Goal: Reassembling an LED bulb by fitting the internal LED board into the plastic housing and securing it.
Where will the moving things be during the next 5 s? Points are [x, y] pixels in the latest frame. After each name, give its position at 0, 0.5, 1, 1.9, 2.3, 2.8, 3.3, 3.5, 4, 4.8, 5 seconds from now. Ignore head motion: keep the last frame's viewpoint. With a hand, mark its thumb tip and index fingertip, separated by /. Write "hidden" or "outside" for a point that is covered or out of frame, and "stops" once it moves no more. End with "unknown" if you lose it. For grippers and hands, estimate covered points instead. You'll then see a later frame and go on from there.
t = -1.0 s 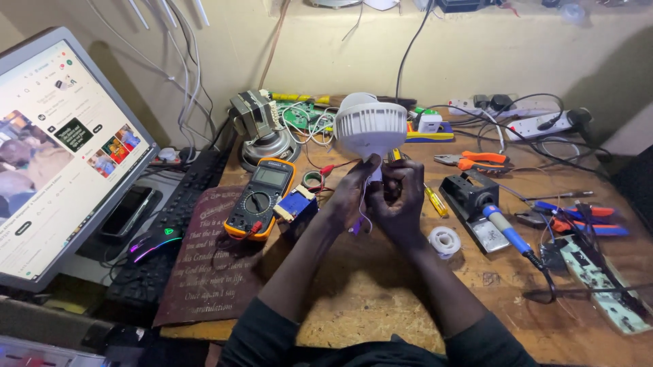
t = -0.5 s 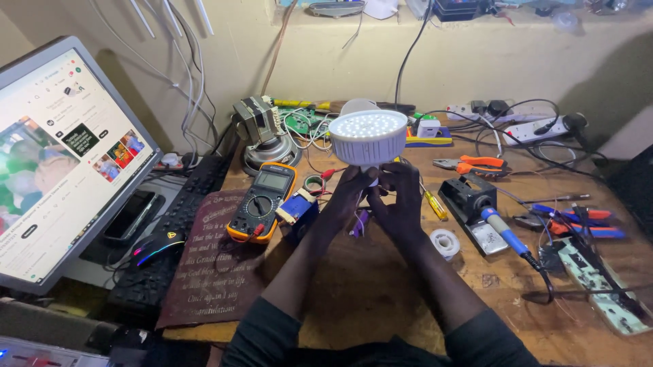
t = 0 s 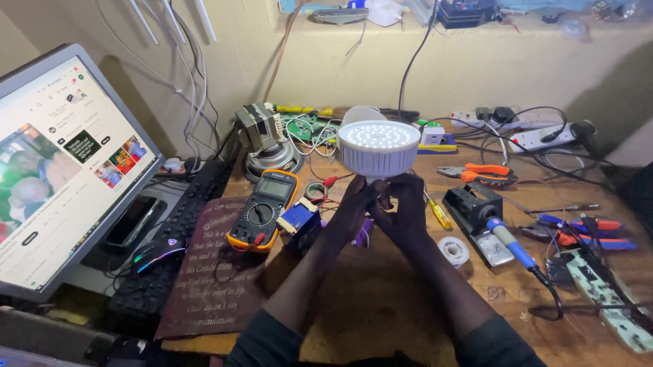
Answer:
white LED bulb: [379, 152] [371, 152] [362, 157] [372, 162] [369, 157] [369, 159] [372, 158] [373, 160] [371, 156] [385, 158] [389, 158]
left hand: [382, 182]/[387, 173] [381, 183]/[385, 168] [371, 185]/[368, 170] [377, 183]/[377, 180] [377, 183]/[375, 180] [372, 184]/[374, 187] [371, 186]/[373, 186] [370, 187]/[371, 186] [372, 184]/[373, 184] [382, 185]/[372, 184] [381, 186]/[365, 178]
right hand: [375, 194]/[385, 205] [376, 194]/[383, 189] [377, 185]/[371, 187] [381, 190]/[376, 196] [382, 190]/[378, 193] [381, 189]/[377, 194] [377, 192]/[375, 193] [378, 190]/[374, 191] [378, 192]/[377, 193] [394, 182]/[433, 147] [388, 182]/[415, 158]

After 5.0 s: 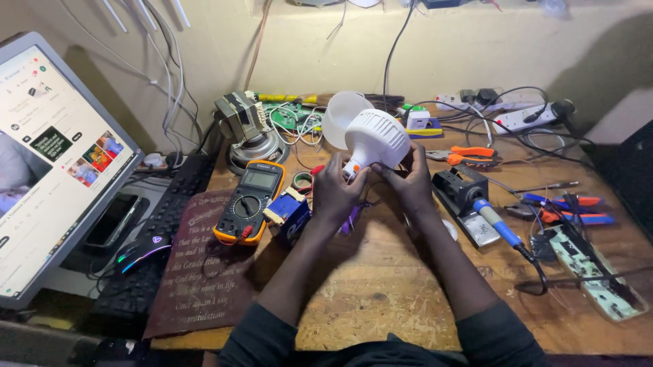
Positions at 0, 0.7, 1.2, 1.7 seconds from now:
white LED bulb: [374, 142] [374, 151] [376, 154] [366, 158]
left hand: [368, 171]/[351, 163] [347, 156]/[341, 133] [353, 156]/[348, 135] [345, 148]/[353, 149]
right hand: [374, 166]/[401, 140] [381, 155]/[396, 154] [380, 155]/[394, 158] [395, 144]/[386, 149]

